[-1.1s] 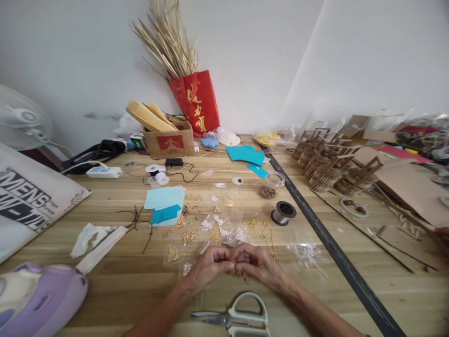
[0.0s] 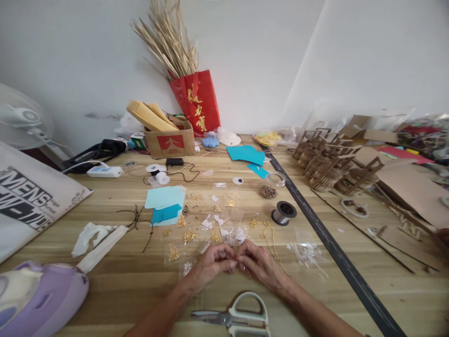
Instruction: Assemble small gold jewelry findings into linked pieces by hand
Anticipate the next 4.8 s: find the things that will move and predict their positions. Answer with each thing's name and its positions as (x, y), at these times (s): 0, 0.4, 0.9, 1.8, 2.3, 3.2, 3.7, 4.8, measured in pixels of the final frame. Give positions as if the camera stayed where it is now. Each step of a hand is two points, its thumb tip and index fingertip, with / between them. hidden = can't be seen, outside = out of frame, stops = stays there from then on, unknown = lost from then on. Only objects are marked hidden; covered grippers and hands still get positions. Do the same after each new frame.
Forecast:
right hand: (238, 258)/(240, 264) (237, 257)/(240, 263) (236, 256)/(238, 263) (238, 279)/(237, 267) (242, 260)/(240, 262) (240, 256)/(238, 262) (239, 256)/(238, 262) (236, 258)/(238, 264)

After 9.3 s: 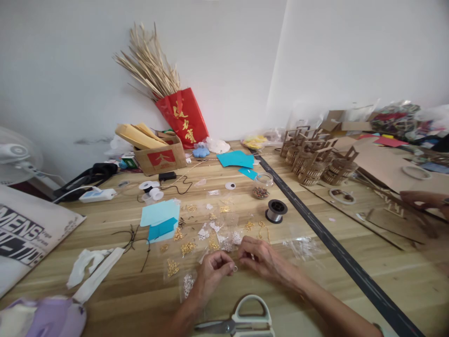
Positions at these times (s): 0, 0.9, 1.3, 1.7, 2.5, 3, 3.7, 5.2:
right hand: (241, 260)/(239, 264) (238, 263)/(236, 268) (237, 265)/(233, 267) (239, 260)/(237, 264) (237, 262)/(235, 268) (236, 261)/(236, 268) (233, 263)/(231, 272) (235, 262)/(236, 267)

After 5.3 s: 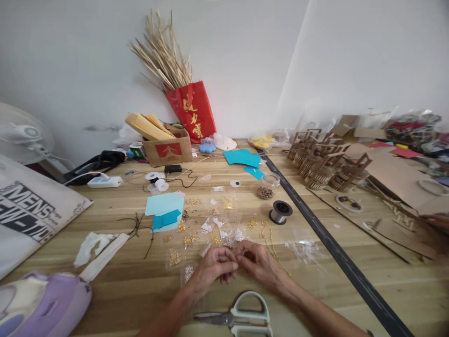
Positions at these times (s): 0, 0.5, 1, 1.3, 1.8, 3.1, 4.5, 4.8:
left hand: (240, 266)/(235, 265) (234, 269)/(233, 270) (233, 266)/(234, 273) (236, 262)/(235, 271) (238, 254)/(235, 267) (240, 262)/(236, 273) stops

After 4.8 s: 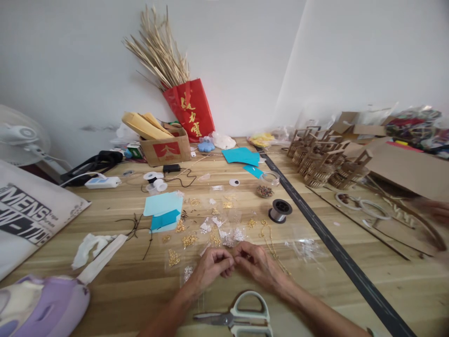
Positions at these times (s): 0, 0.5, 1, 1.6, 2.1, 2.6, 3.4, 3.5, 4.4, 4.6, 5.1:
left hand: (238, 260)/(234, 270) (235, 257)/(232, 266) (235, 256)/(232, 263) (233, 258)/(236, 263) (233, 257)/(237, 261) (233, 257)/(237, 261) (232, 257)/(236, 262) (232, 257)/(236, 261) (231, 251)/(233, 256) (229, 249)/(230, 257) (226, 246)/(223, 258)

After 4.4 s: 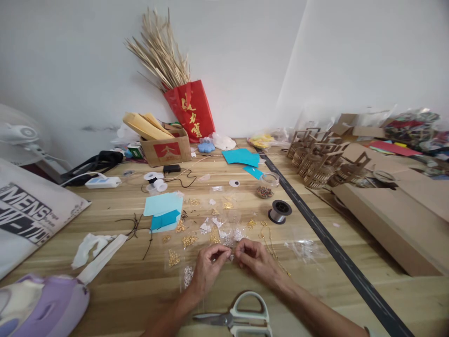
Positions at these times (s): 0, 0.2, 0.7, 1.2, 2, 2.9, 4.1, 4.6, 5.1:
left hand: (231, 252)/(233, 256) (229, 249)/(230, 257) (226, 247)/(223, 258) (231, 253)/(226, 261) (233, 259)/(229, 260) (232, 264)/(231, 264) (232, 256)/(231, 259) stops
right hand: (234, 253)/(238, 260) (236, 256)/(239, 263) (242, 260)/(242, 265) (240, 259)/(242, 265) (238, 262)/(232, 262) (237, 267)/(232, 268) (234, 257)/(234, 264) stops

